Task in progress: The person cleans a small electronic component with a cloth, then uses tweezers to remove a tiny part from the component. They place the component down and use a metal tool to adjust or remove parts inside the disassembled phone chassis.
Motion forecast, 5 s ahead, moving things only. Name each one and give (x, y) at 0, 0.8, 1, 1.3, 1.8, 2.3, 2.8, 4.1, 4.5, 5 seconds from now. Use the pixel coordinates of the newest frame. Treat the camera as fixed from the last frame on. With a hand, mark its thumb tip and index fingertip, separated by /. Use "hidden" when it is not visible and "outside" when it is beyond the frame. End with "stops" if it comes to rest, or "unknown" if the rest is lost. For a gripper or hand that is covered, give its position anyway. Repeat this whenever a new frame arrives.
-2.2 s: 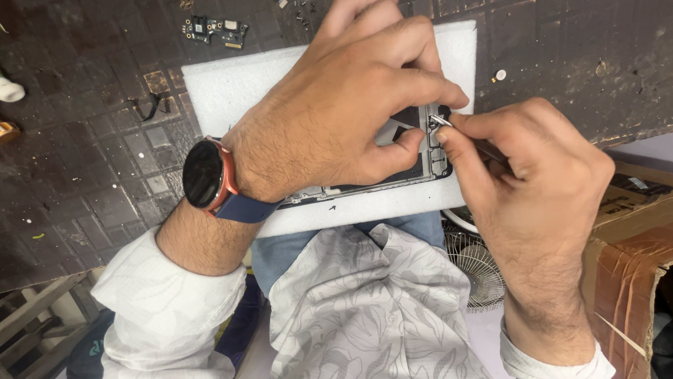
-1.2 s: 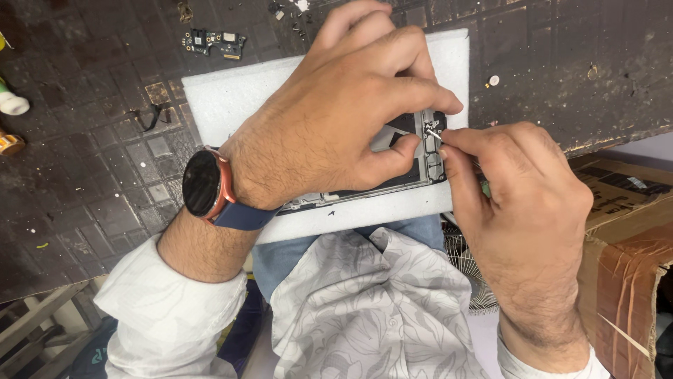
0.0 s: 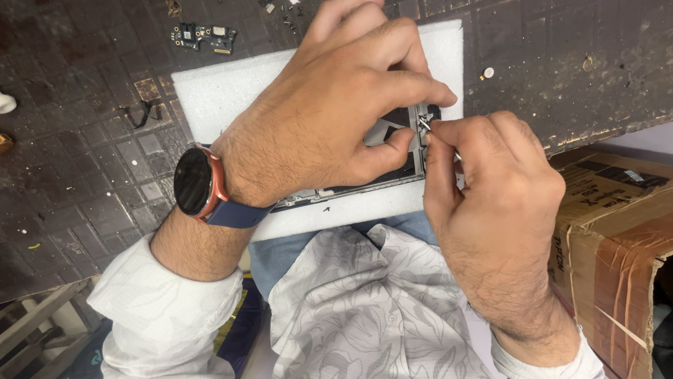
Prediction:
metal tweezers: (450, 149) (456, 153) (463, 151) (463, 146) (464, 138) (472, 136) (470, 132) (477, 128) (480, 126) (480, 123)
left hand: (400, 136)/(440, 103) (400, 134)/(431, 102) (399, 136)/(429, 101) (400, 137)/(427, 102) (403, 136)/(432, 100) (407, 139)/(429, 103) (404, 135)/(433, 104) (410, 124)/(405, 109) (416, 118)/(407, 103) outside
right hand: (430, 140)/(442, 137) (429, 139)/(446, 131) (436, 138)/(449, 128) (439, 133)/(454, 126) (438, 129)/(447, 119) (437, 127)/(451, 119) (435, 123)/(451, 115) (442, 113)/(458, 108) (444, 106)/(462, 110) (456, 104)/(462, 100)

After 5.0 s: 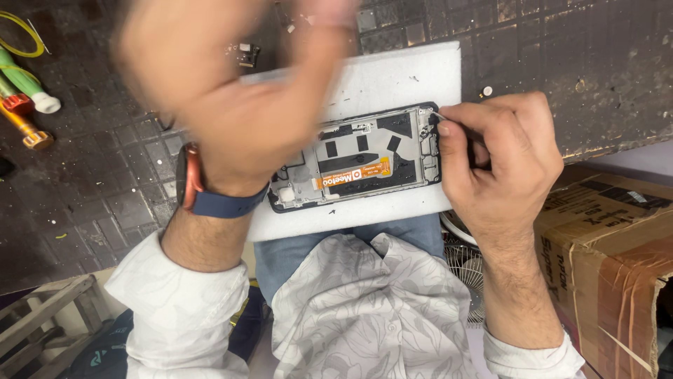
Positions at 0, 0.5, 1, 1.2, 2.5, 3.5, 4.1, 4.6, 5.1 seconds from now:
metal tweezers: (471, 133) (544, 118) (623, 91) (556, 77) hidden hidden hidden hidden hidden
long thin metal pry tool: hidden hidden hidden hidden (482, 14) (512, 82) (504, 98) (499, 118) (496, 199)
right hand: (449, 115)/(453, 111) (560, 99)/(556, 97) (599, 87)/(592, 91) (550, 86)/(553, 87) (481, 26)/(493, 10) (486, 74)/(519, 75) (472, 95)/(489, 96) (474, 114)/(485, 107) (457, 169)/(468, 159)

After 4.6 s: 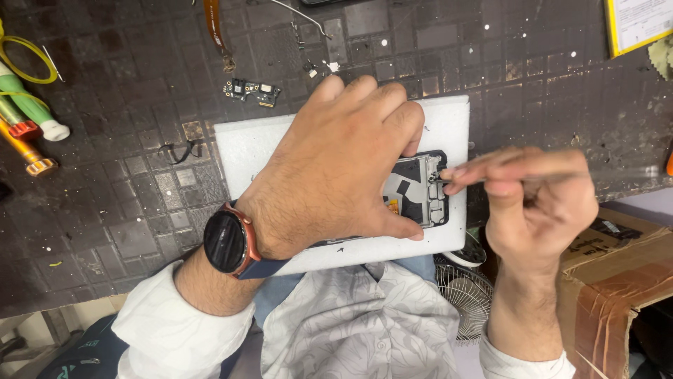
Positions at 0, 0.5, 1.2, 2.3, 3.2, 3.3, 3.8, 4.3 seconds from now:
long thin metal pry tool: (520, 177) (513, 246) (520, 246) (505, 250) (505, 246) (511, 242) (520, 240) (518, 234)
right hand: (500, 172)/(506, 165) (477, 215)/(486, 206) (485, 221)/(501, 210) (469, 220)/(487, 216) (477, 215)/(482, 207) (480, 218)/(486, 207) (486, 217)/(500, 206) (484, 213)/(503, 201)

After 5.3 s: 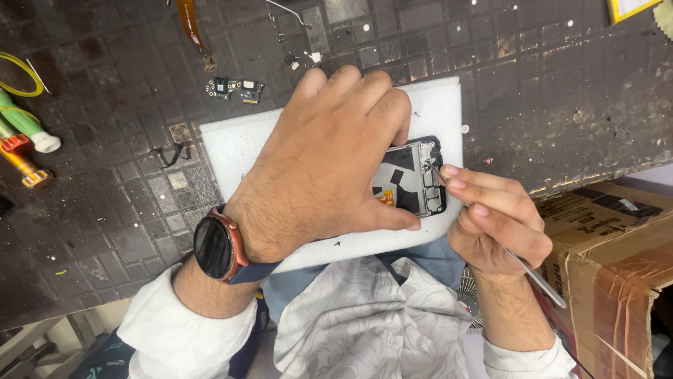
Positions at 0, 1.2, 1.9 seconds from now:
long thin metal pry tool: (501, 243) (512, 225) (516, 225)
right hand: (460, 205)/(483, 203) (475, 203)/(487, 188) (477, 201)/(490, 187)

